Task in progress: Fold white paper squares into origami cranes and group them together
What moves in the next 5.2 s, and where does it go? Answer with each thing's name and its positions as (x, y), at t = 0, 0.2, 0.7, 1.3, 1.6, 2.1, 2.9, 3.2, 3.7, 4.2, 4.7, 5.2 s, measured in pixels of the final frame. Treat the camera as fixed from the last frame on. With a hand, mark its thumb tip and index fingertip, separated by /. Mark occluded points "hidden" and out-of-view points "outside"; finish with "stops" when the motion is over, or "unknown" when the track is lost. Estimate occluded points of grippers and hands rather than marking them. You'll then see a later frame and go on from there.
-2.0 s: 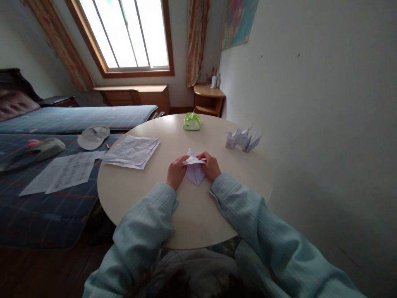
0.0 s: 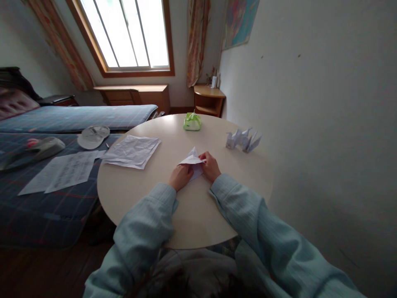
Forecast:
partly folded white origami paper: (194, 163) (192, 164) (187, 162) (191, 164) (192, 164) (193, 164) (189, 161) (189, 161) (187, 160) stops
left hand: (191, 170)/(195, 161) (190, 169)/(191, 156) (188, 168)/(186, 153) (189, 170)/(191, 154) (191, 172)/(194, 155) (198, 172)/(198, 159) (196, 173)/(195, 160) (198, 175)/(196, 160) (197, 171)/(195, 162) (196, 165)/(193, 165) (193, 165)/(192, 163) (193, 165)/(192, 162)
right hand: (198, 159)/(201, 160) (197, 160)/(201, 159) (191, 163)/(198, 164) (193, 161)/(199, 162) (195, 157)/(202, 160) (196, 160)/(202, 162) (194, 163)/(201, 163) (192, 167)/(200, 163) (193, 168)/(199, 164) (189, 176)/(194, 167) (189, 177)/(190, 160) (188, 177)/(190, 158)

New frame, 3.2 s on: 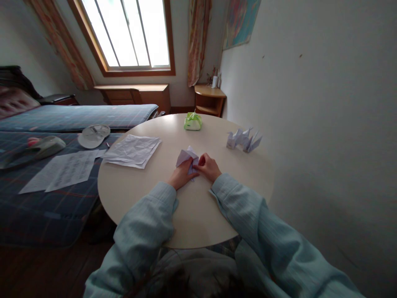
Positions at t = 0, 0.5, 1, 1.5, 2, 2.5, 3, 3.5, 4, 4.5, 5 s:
left hand: (198, 175)/(196, 160) (197, 171)/(196, 162) (197, 165)/(193, 165) (193, 165)/(193, 163) (193, 165)/(193, 162) (193, 163)/(189, 163) (193, 168)/(192, 163) stops
right hand: (193, 166)/(200, 163) (193, 168)/(199, 164) (189, 176)/(195, 167) (189, 177)/(190, 159) stops

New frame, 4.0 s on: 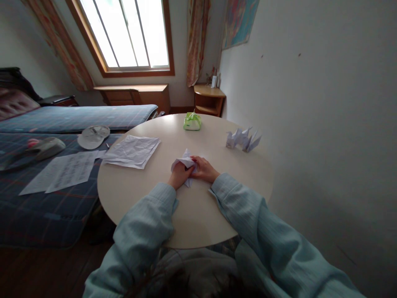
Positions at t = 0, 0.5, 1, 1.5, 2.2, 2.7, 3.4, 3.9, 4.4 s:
right hand: (189, 176)/(189, 159) (188, 177)/(188, 159) (188, 177)/(188, 159) (188, 176)/(188, 159) (191, 172)/(190, 158) (190, 184)/(187, 158) (190, 169)/(188, 161) (190, 172)/(189, 161) (193, 166)/(190, 163)

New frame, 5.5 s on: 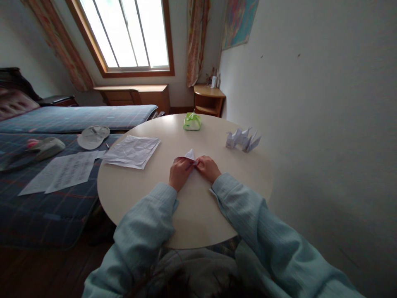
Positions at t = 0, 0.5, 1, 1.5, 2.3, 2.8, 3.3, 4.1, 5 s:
partly folded white origami paper: (189, 158) (194, 161) (191, 166) (191, 169) (191, 171) (191, 171) (192, 164) (191, 169) (193, 166)
left hand: (193, 165)/(194, 163) (194, 165)/(196, 154) (187, 165)/(192, 158) (187, 163)/(188, 152) (191, 160)/(190, 161) (189, 159)/(190, 159) (186, 162)/(183, 156) (186, 164)/(184, 165) (188, 166)/(184, 165)
right hand: (195, 165)/(196, 166) (199, 164)/(198, 165) (195, 166)/(190, 164) (196, 163)/(194, 165) (195, 164)/(193, 166) (194, 164)/(192, 165) (200, 161)/(199, 158) (194, 167)/(195, 165) (195, 165)/(197, 163)

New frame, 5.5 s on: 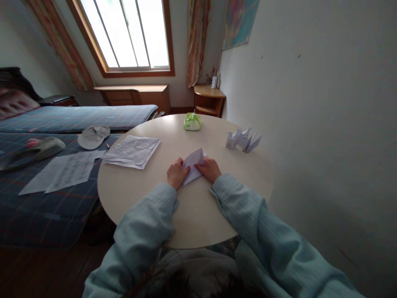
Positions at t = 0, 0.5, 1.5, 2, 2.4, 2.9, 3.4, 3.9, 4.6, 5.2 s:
partly folded white origami paper: (194, 166) (195, 166) (196, 164) (196, 164) (196, 164) (196, 165) (200, 163) (201, 163) (195, 170) (195, 174)
left hand: (188, 167)/(185, 165) (189, 168)/(188, 166) (191, 168)/(195, 166) (192, 169)/(196, 167) (192, 169)/(195, 168) (193, 166)/(195, 167) (195, 171)/(199, 168) (195, 170)/(199, 167) (190, 166)/(190, 163) (195, 165)/(196, 166)
right hand: (196, 164)/(196, 162) (195, 164)/(197, 163) (200, 165)/(197, 163) (200, 165)/(197, 163) (196, 165)/(196, 164) (198, 164)/(197, 164) (204, 160)/(204, 160) (205, 159)/(204, 159) (193, 167)/(193, 166) (192, 169)/(189, 169)

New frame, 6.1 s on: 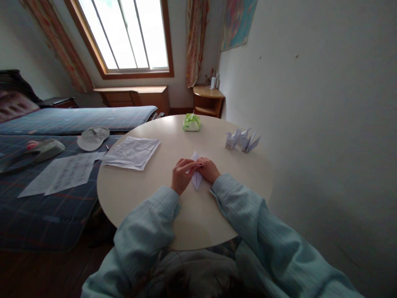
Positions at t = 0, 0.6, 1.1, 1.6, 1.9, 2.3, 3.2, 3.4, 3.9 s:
left hand: (199, 166)/(200, 165) (199, 166)/(198, 162) (186, 167)/(188, 159) (185, 167)/(187, 159) (185, 168)/(189, 163) (198, 170)/(193, 165) (191, 171)/(196, 170) (202, 177)/(197, 170) (200, 172)/(197, 170)
right hand: (195, 166)/(194, 168) (197, 165)/(195, 166) (196, 165)/(195, 160) (198, 164)/(198, 158) (199, 164)/(197, 163) (199, 164)/(198, 164) (199, 161)/(198, 161) (199, 165)/(196, 164) (198, 166)/(194, 163)

